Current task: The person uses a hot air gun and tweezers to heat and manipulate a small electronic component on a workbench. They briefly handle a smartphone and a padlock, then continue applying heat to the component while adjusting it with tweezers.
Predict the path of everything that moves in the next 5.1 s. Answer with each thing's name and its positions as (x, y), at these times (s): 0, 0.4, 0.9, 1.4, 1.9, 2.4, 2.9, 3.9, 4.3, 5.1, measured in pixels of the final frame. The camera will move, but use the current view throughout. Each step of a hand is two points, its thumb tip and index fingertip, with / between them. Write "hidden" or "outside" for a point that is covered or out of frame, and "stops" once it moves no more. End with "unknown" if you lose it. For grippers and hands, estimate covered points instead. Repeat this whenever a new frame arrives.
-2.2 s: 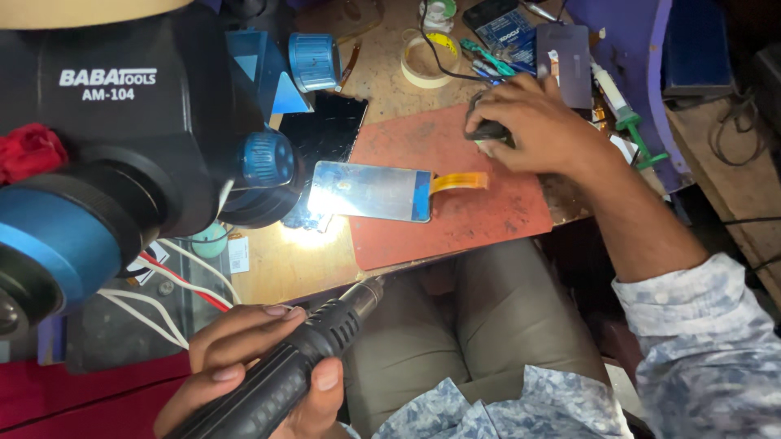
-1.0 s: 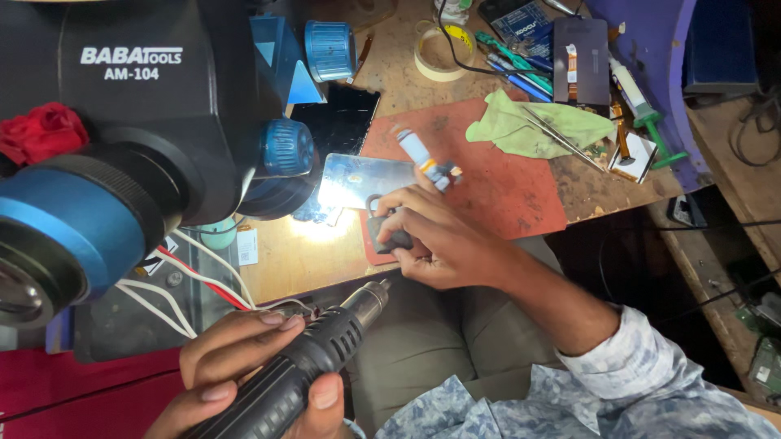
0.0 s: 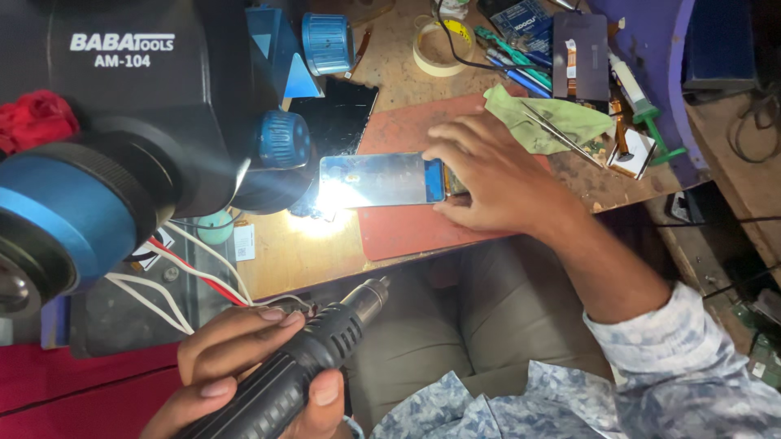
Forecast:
black hot air gun: (271, 390) (253, 393) (254, 392) (269, 376) (315, 363) (338, 349) (334, 347) (337, 356) stops
smartphone display with orange flex cable: (381, 180) (374, 180) (327, 189) stops
flux syringe with green plunger: (642, 106) (642, 106) (642, 106) (642, 106) (642, 106) (642, 106) (651, 112) (600, 132) (569, 142) (556, 141)
left hand: (334, 355)/(243, 354) (311, 360)/(208, 374) (308, 362)/(200, 380) (325, 342)/(226, 359) (371, 324)/(277, 344) (398, 317)/(303, 329) (398, 314)/(297, 327) (402, 318)/(304, 326) (404, 322)/(306, 327) (405, 323)/(307, 329)
right hand: (443, 207)/(435, 158) (430, 201)/(418, 151) (377, 205)/(363, 161) (513, 170)/(504, 152) (592, 145)/(587, 125) (658, 133)/(616, 110) (652, 151)/(613, 124) (666, 85)/(564, 145) (620, 98)/(538, 158) (613, 98)/(536, 154)

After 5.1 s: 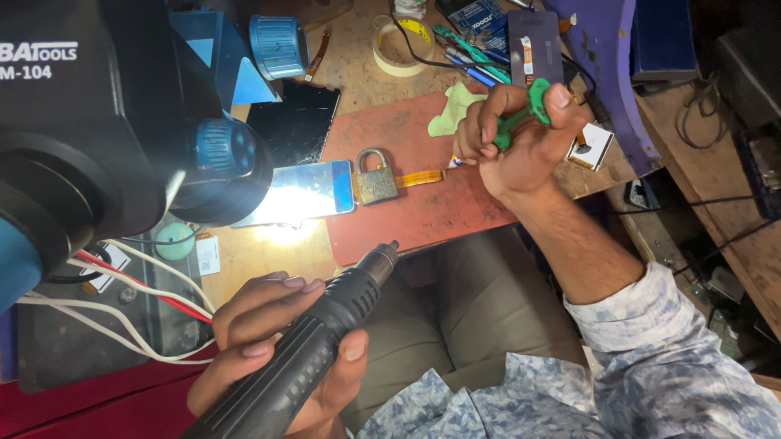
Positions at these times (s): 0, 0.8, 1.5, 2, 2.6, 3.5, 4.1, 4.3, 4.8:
black hot air gun: (292, 368) (291, 368) (291, 368) (285, 384) (285, 379) (326, 344) (334, 349) (330, 343) (351, 276)
flux syringe with green plunger: (500, 134) (502, 137) (504, 145) (533, 110) (584, 67) stops
metal tweezers: (515, 127) (515, 127) (515, 127) (515, 127) (537, 108) (506, 165) (507, 165) (508, 165) (502, 162)
left hand: (363, 327)/(258, 340) (364, 327)/(259, 340) (366, 326)/(260, 339) (366, 329)/(259, 344) (384, 318)/(284, 328) (411, 291)/(330, 295) (417, 295)/(337, 297) (416, 289)/(336, 290) (438, 217)/(377, 204)
right hand: (565, 89)/(497, 148) (567, 95)/(498, 154) (567, 104)/(501, 163) (531, 130)/(528, 105) (565, 107)/(569, 99) (514, 179)/(503, 162) (512, 182)/(505, 169) (512, 180)/(511, 169) (506, 179)/(506, 166)

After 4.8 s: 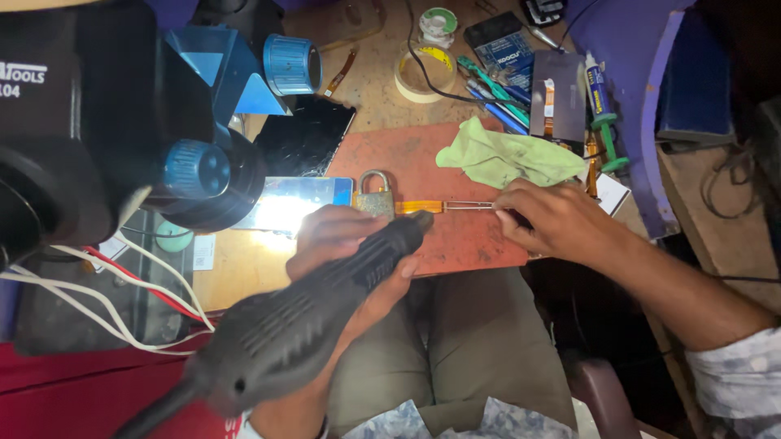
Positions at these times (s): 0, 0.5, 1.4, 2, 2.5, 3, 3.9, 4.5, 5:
black hot air gun: (311, 305) (335, 255) (327, 264) (329, 260) (330, 261) (334, 256) (335, 256) (352, 239) (352, 236)
left hand: (413, 255)/(345, 238) (421, 226)/(373, 204) (415, 232)/(354, 213) (416, 231)/(353, 212) (418, 232)/(357, 213) (420, 232)/(366, 212) (423, 232)/(370, 210) (433, 227)/(381, 202) (431, 223)/(383, 195)

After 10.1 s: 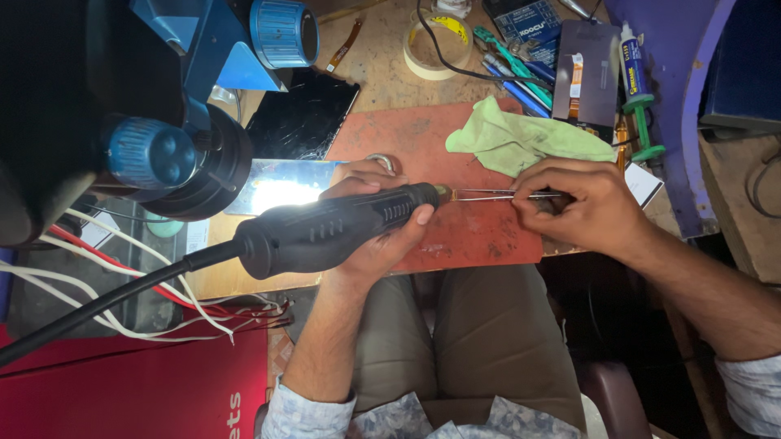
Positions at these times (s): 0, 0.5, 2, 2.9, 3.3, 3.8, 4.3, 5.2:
right hand: (524, 209)/(520, 196) (522, 209)/(509, 184) stops

